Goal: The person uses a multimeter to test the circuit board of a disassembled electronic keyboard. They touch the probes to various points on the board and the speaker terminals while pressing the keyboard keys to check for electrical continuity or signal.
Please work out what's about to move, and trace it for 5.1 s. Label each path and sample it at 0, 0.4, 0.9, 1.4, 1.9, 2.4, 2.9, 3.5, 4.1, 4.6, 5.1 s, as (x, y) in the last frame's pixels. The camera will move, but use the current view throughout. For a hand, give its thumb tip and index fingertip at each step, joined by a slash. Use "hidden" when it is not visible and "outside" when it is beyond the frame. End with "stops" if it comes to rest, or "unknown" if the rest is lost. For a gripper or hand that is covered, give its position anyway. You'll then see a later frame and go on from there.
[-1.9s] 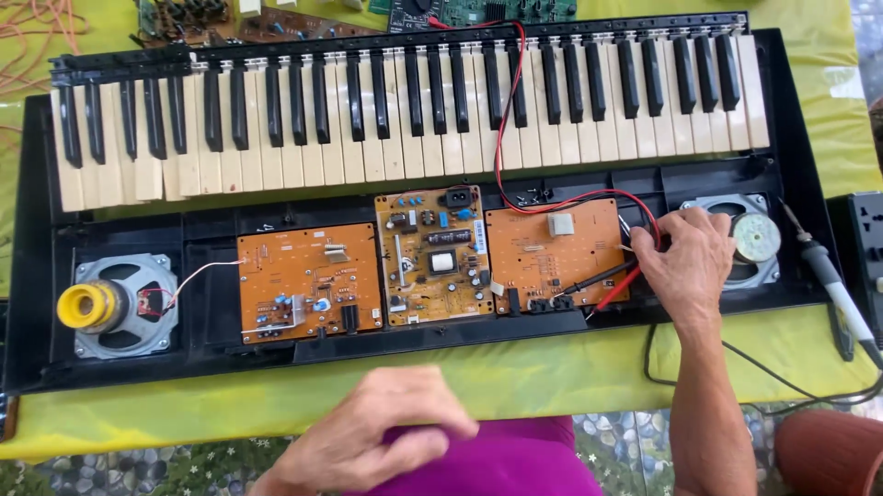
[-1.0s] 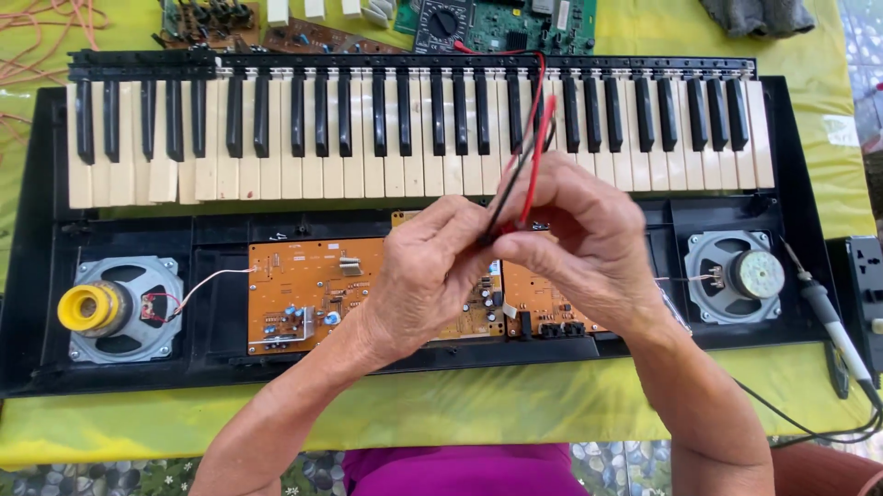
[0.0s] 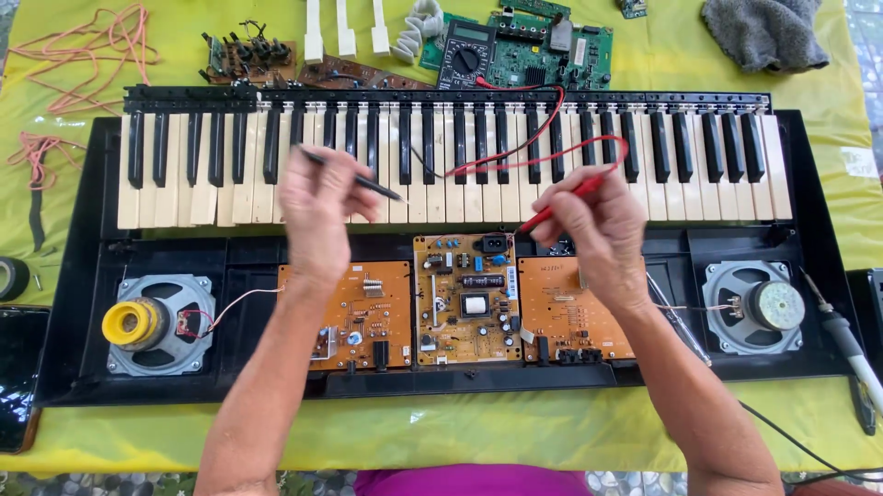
red multimeter probe: (563, 201) (544, 214) (538, 218) (562, 185) (587, 152) (521, 255) (532, 58) (493, 41) (518, 155) (539, 215) (528, 224)
black multimeter probe: (350, 175) (402, 206) (365, 192) (362, 145) (359, 102) (401, 194) (405, 170) (378, 163) (394, 208) (417, 221) (409, 215)
left hand: (344, 149)/(342, 162) (416, 206)/(413, 203) (355, 157)/(358, 166) unknown
right hand: (558, 194)/(562, 189) (528, 210)/(537, 204) (535, 202)/(527, 210) unknown

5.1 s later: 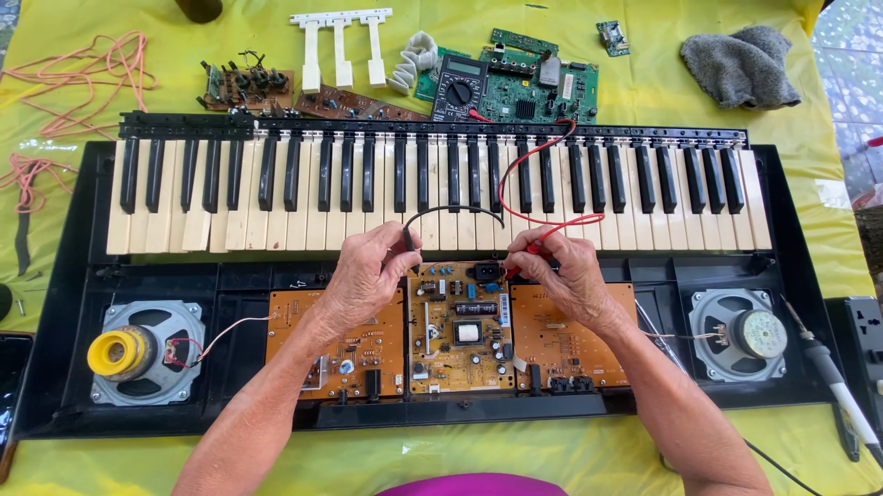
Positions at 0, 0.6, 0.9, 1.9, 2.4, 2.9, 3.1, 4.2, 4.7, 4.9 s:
smartphone in brown case: (11, 406) (11, 406) (11, 406) (11, 406) outside outside outside outside outside outside
left hand: (421, 251)/(421, 247) (425, 256)/(427, 253) (432, 265)/(429, 258) outside (28, 397)/outside (26, 400)/outside (20, 408)/outside outside (10, 407)/outside (11, 398)/outside

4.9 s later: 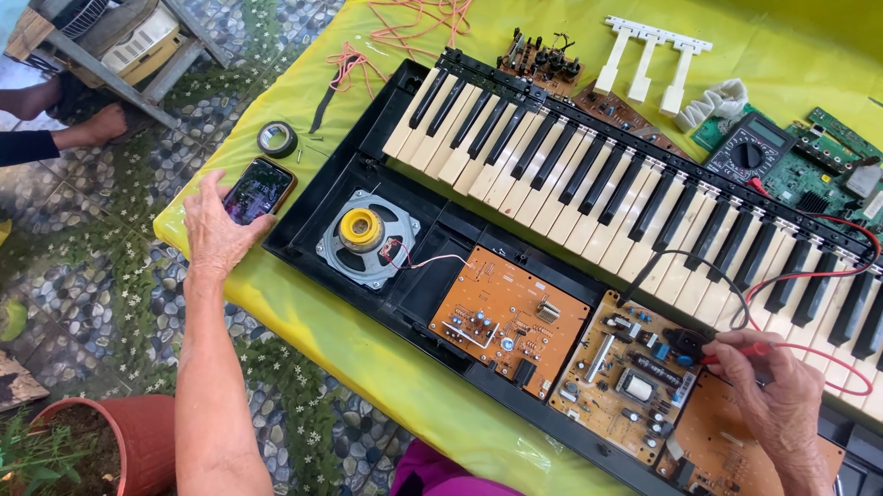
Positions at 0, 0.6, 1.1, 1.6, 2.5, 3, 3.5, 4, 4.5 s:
black multimeter probe: (629, 291) (629, 291) (629, 291) (629, 291) (643, 291) (646, 282) stops
smartphone in brown case: (252, 197) (255, 196) (255, 199) (280, 212) stops
left hand: (272, 216)/(224, 173) (271, 219)/(229, 169) (274, 219)/(224, 161) (254, 197)/(220, 158) (641, 300)/(639, 301) (645, 293)/(640, 292) stops

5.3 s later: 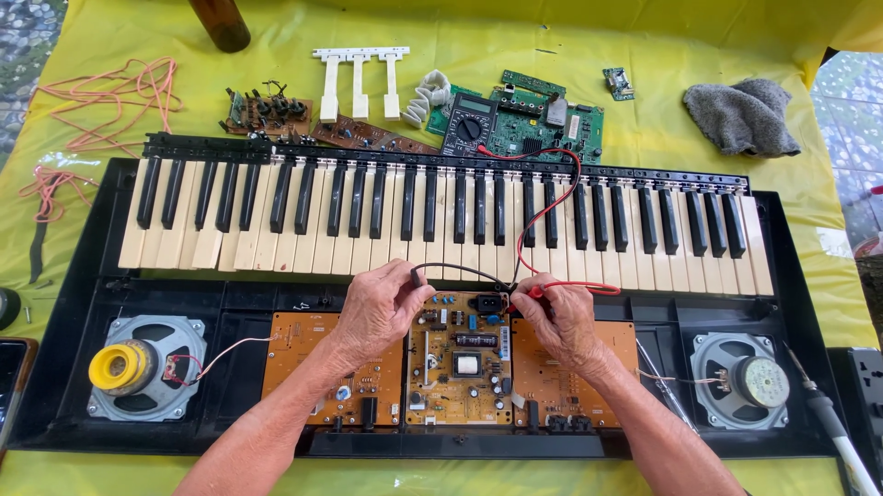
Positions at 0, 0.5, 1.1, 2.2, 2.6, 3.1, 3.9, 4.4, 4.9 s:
right hand: (516, 294)/(519, 295) (512, 295)/(513, 297) (516, 294)/(516, 295) (515, 292)/(516, 293) (513, 294)/(514, 295) (511, 293)/(514, 295) (509, 292)/(514, 293) (507, 293)/(511, 292) (506, 298)/(506, 282)

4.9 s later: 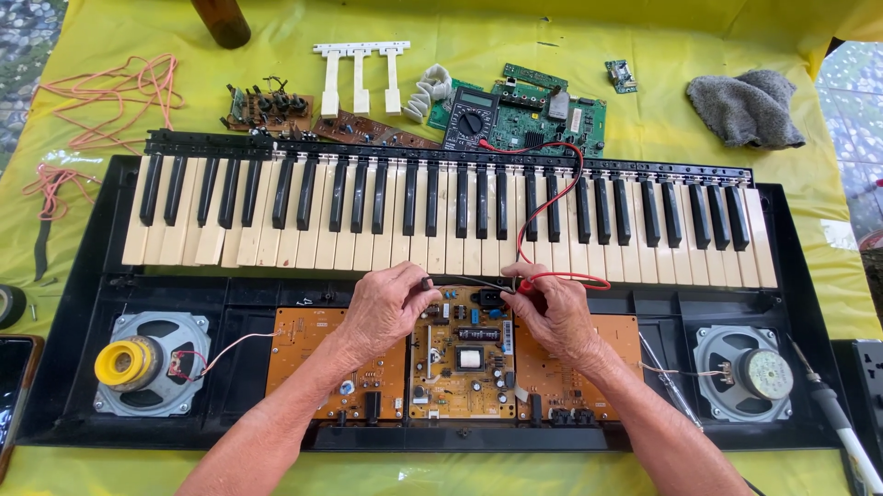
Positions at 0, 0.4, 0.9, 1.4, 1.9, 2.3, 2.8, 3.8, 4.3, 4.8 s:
red multimeter probe: (523, 289) (521, 291) (520, 294) (528, 299) (534, 301) (536, 303) (529, 307) (532, 307) (570, 297) (606, 249)
black multimeter probe: (424, 285) (425, 287) (427, 288) (411, 304) (421, 310) (433, 314) (439, 316) (438, 315) (526, 302) (574, 309)
left hand: (437, 289)/(428, 290) (438, 289)/(428, 290) (439, 291)/(430, 292) (443, 303)/(433, 288) (451, 312)/(441, 284) (455, 312)/(453, 294) (463, 316)/(460, 298) (456, 313)/(456, 294) (466, 355)/(449, 291) (532, 311)/(518, 213)
right hand: (507, 293)/(507, 276) (503, 294)/(506, 289) (500, 300)/(508, 276) (506, 299)/(512, 285) (511, 297)/(520, 281) (515, 301)/(527, 287) (520, 298)/(528, 299) (515, 300)/(527, 299) (556, 288)/(559, 289) (612, 221)/(589, 232)

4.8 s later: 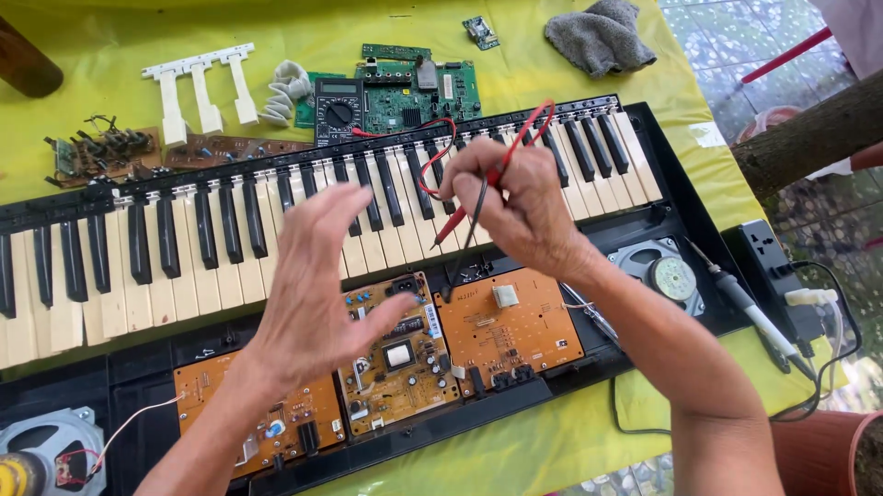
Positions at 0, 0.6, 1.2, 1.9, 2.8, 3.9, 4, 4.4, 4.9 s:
red multimeter probe: (466, 207) (524, 130) (626, 85) (639, 107) (706, 47) (722, 67) (712, 68) (649, 70) (537, 64)
black multimeter probe: (454, 277) (438, 234) (509, 196) (633, 126) (713, 40) (726, 61) (717, 63) (660, 59) (537, 94)
left hand: (414, 292)/(364, 194) (495, 209)/(500, 168) (428, 25)/(439, 37) outside (472, 46)/(457, 19) (517, 123)/(504, 120) (517, 122)/(504, 120) (508, 126)/(495, 114) (433, 88)/(443, 78)
right hand: (463, 177)/(446, 194) (506, 99)/(495, 136) (611, 65)/(563, 39) (619, 87)/(600, 101) (691, 54)/(698, 34) (711, 65)/(724, 40) (698, 62)/(707, 38) (645, 68)/(645, 40) (539, 39)/(513, 18)

